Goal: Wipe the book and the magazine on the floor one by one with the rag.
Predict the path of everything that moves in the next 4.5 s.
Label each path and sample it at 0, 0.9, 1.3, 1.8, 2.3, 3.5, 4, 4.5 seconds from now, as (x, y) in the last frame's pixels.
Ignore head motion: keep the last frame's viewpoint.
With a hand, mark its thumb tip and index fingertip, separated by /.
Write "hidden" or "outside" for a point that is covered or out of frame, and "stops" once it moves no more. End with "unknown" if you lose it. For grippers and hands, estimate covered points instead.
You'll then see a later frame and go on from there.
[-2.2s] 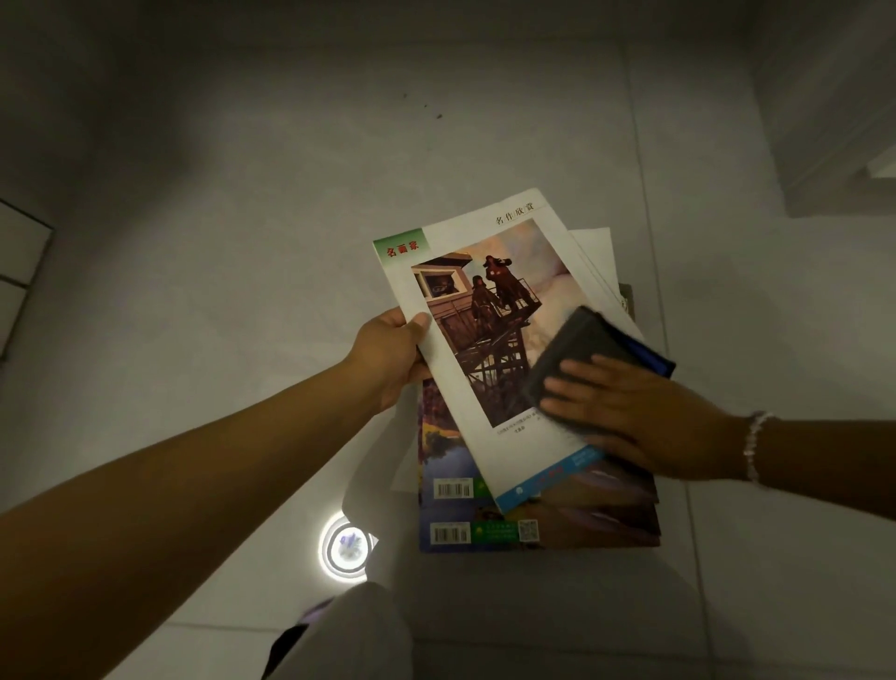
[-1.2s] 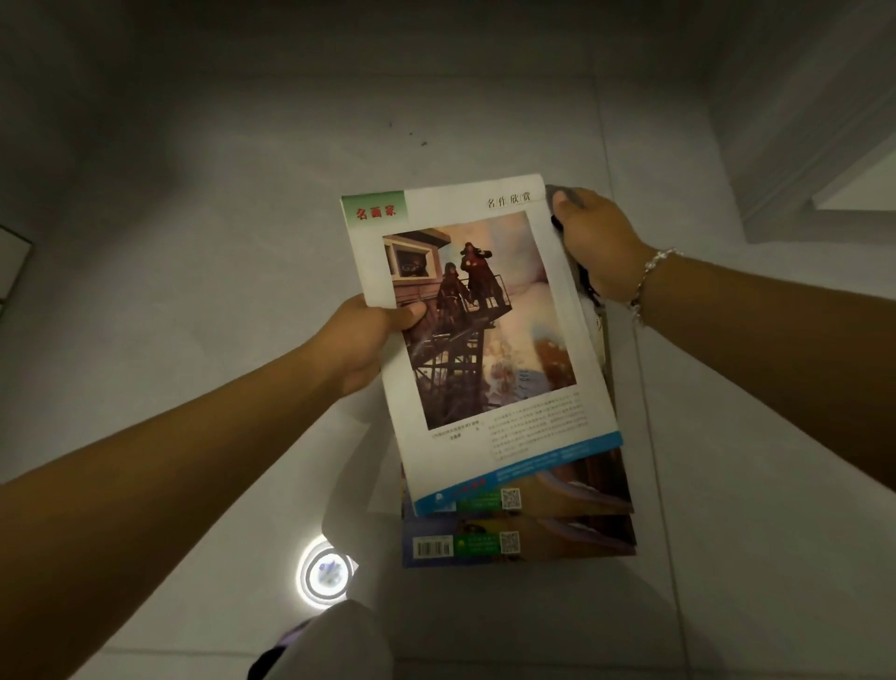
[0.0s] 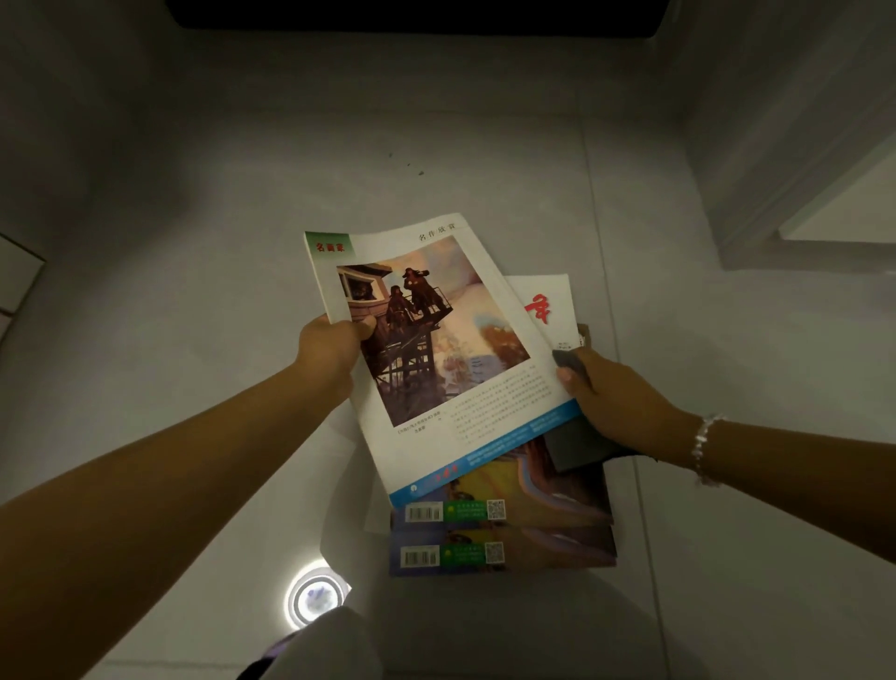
dark gray rag with blue lining: (581, 421) (548, 387) (497, 350) (582, 204) hidden hidden hidden hidden
magazine with green lotus pond cover and watchtower painting on the back: (435, 351) (433, 351) (488, 372) (532, 281) outside hidden hidden hidden
left hand: (374, 323)/(368, 312) (387, 290)/(391, 287) (451, 277)/(464, 278) (443, 200)/(443, 188) outside unknown
right hand: (556, 366)/(550, 355) (539, 332)/(529, 318) (473, 296)/(460, 275) (533, 215)/(511, 189) unknown

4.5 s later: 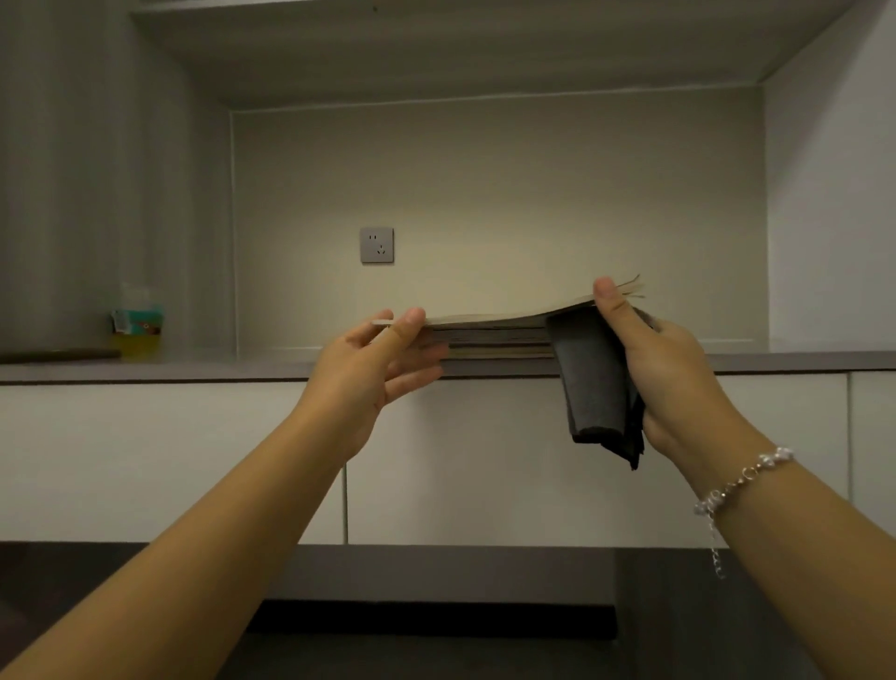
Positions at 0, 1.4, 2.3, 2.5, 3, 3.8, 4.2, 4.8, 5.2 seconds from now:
dark gray rag with blue lining: (598, 384) outside outside outside outside outside outside outside outside
left hand: (420, 309)/(410, 310) outside outside outside outside outside outside outside outside
right hand: (598, 278)/(583, 316) outside outside outside outside outside outside outside outside

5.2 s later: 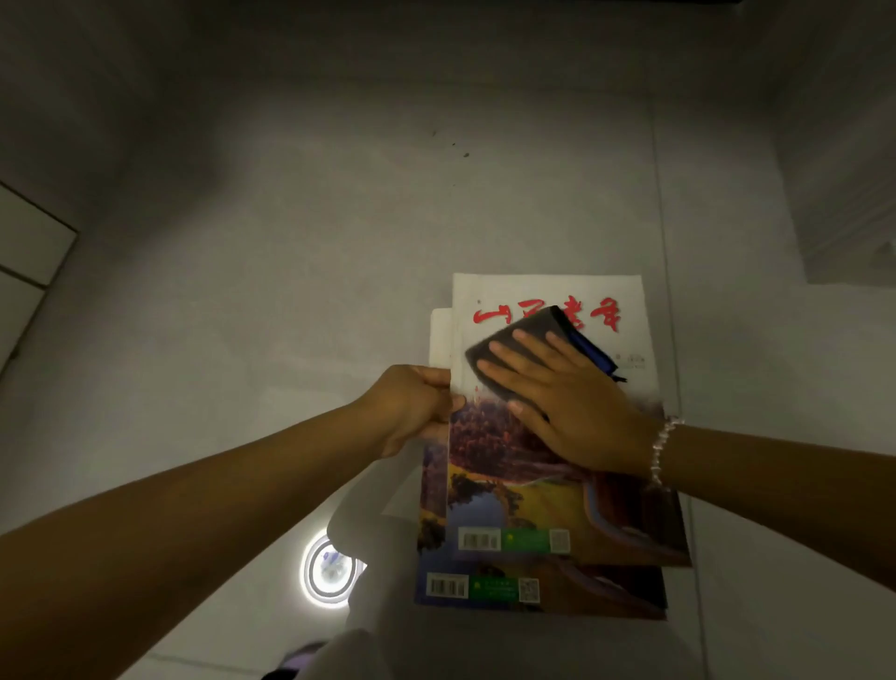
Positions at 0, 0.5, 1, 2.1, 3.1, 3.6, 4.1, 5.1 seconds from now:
dark gray rag with blue lining: (540, 353) (534, 298) (576, 314) (550, 404) (558, 459) (595, 464) (582, 335) (616, 321)
magazine with autumn forest cover and orange field painting on the back: (557, 409) (549, 442) (562, 423) (550, 381) (550, 381) (550, 381) (551, 383) (543, 334)
left hand: (460, 402)/(470, 391) (451, 424)/(463, 409) (462, 407)/(473, 393) (457, 380)/(469, 368) (462, 375)/(465, 368) (461, 375)/(464, 367) (460, 376)/(465, 371) (467, 283)/(465, 271)
right hand: (507, 394)/(483, 357) (486, 306)/(479, 270) (528, 338)/(519, 296) (516, 448)/(489, 407) (544, 517)/(499, 487) (577, 519)/(532, 482) (544, 367)/(519, 324) (553, 274)/(524, 281)

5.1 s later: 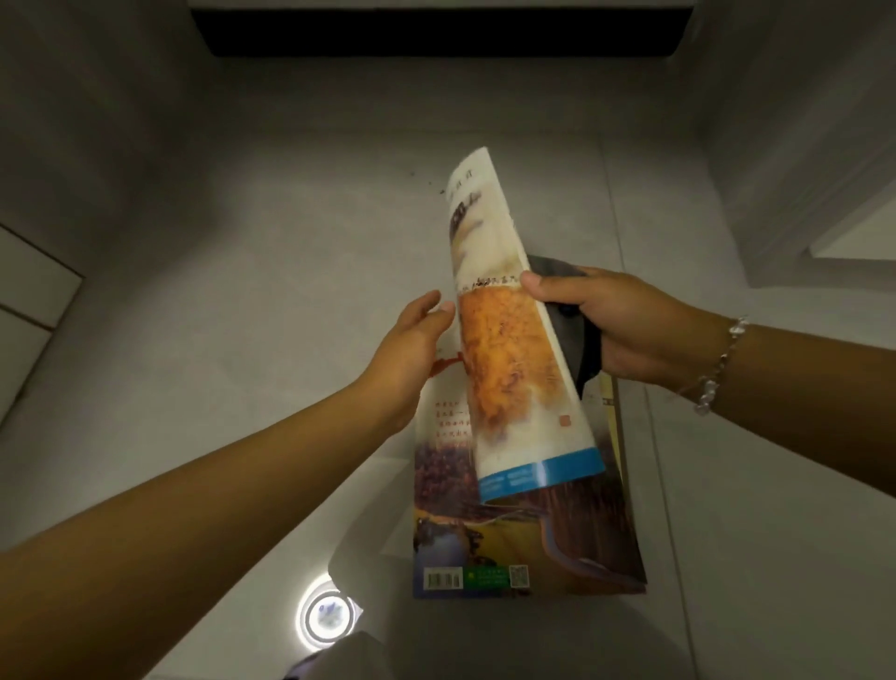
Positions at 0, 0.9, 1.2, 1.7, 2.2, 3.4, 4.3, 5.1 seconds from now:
dark gray rag with blue lining: (571, 320) (645, 345) (575, 361) (577, 315) (572, 311) (482, 353) (509, 387) (541, 368)
magazine with autumn forest cover and orange field painting on the back: (512, 336) (506, 426) (523, 439) (528, 428) (531, 428) (531, 421) (527, 419) (498, 390)
left hand: (446, 298)/(444, 289) (428, 383)/(418, 381) (445, 394)/(436, 402) (455, 393)/(440, 378) (452, 395)/(438, 376) (441, 405)/(449, 380) (432, 369)/(448, 380) (416, 383)/(417, 375)
right hand: (515, 283)/(493, 292) (631, 290)/(615, 306) (550, 332)/(534, 316) (531, 325)/(531, 294) (528, 313)/(528, 283) (451, 387)/(426, 356) (488, 433)/(455, 399) (518, 415)/(489, 384)

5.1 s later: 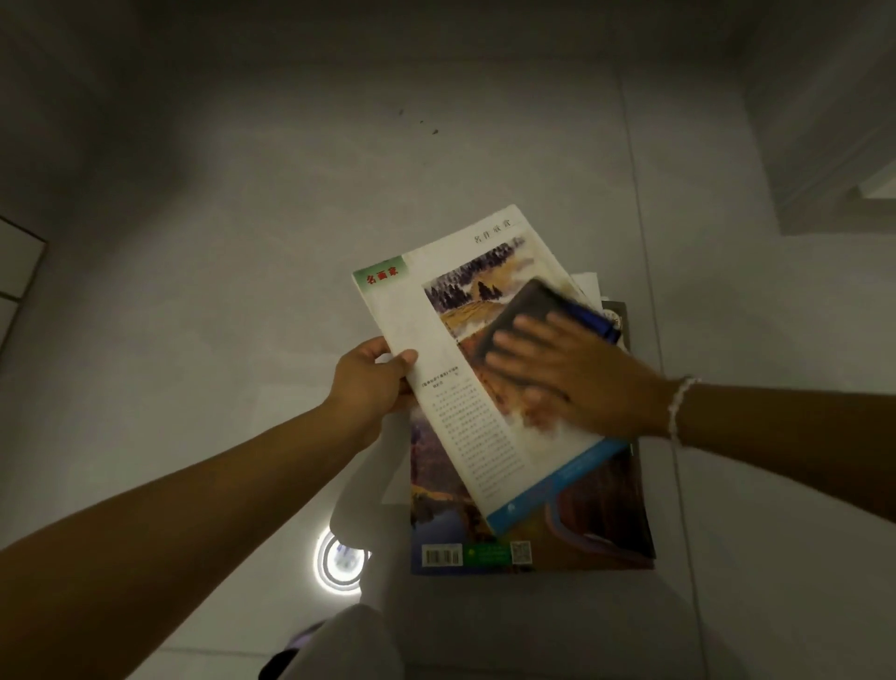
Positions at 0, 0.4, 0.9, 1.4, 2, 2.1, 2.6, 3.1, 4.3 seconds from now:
dark gray rag with blue lining: (546, 334) (521, 405) (596, 304) (547, 280) (598, 234) (594, 234) (592, 266) (630, 339) (562, 327)
magazine with autumn forest cover and orange field painting on the back: (498, 358) (502, 349) (500, 351) (484, 358) (480, 331) (479, 328) (484, 321) (476, 322) (487, 343)
left hand: (409, 351)/(411, 342) (406, 351)/(406, 344) (409, 351)/(408, 341) (390, 324)/(396, 316) (419, 311)/(420, 299) (418, 307)/(424, 292) (415, 270)/(420, 273) (402, 280)/(396, 286) (440, 247)/(444, 253)
right hand: (521, 385)/(489, 351) (505, 465)/(468, 433) (563, 334)/(557, 292) (555, 264)/(534, 263) (614, 167)/(593, 179) (599, 163)/(571, 188) (574, 189)/(564, 187) (584, 292)/(577, 298) (547, 255)/(535, 258)

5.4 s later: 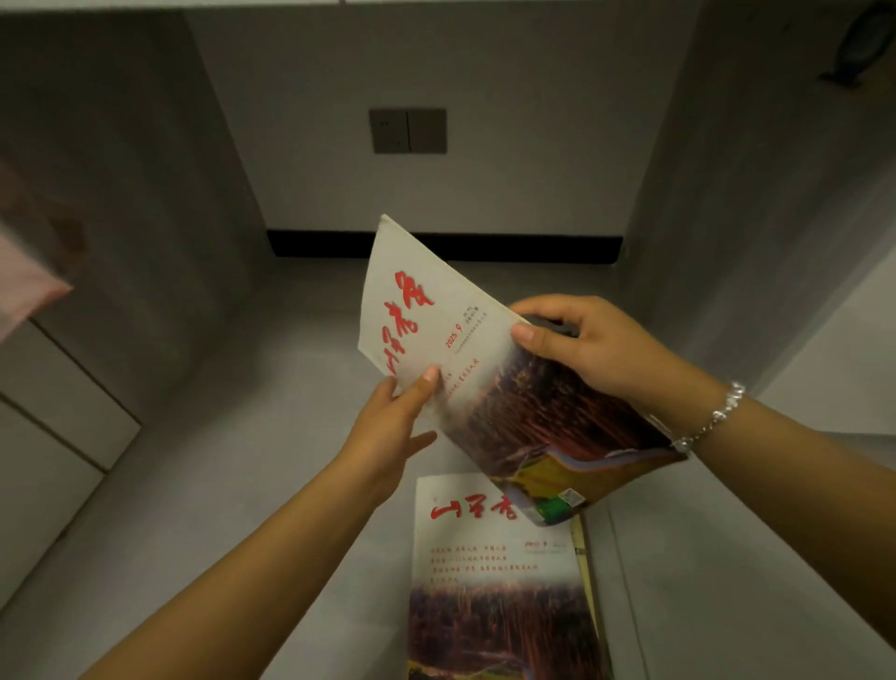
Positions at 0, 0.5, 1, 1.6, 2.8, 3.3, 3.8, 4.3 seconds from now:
dark gray rag with blue lining: hidden hidden hidden outside outside (599, 37) (518, 376) (519, 475)
magazine with autumn forest cover and orange field painting on the back: (507, 381) outside hidden hidden outside hidden hidden hidden
left hand: (437, 360)/(425, 358) (416, 105)/(365, 53) outside unknown
right hand: (504, 325)/(489, 320) outside unknown

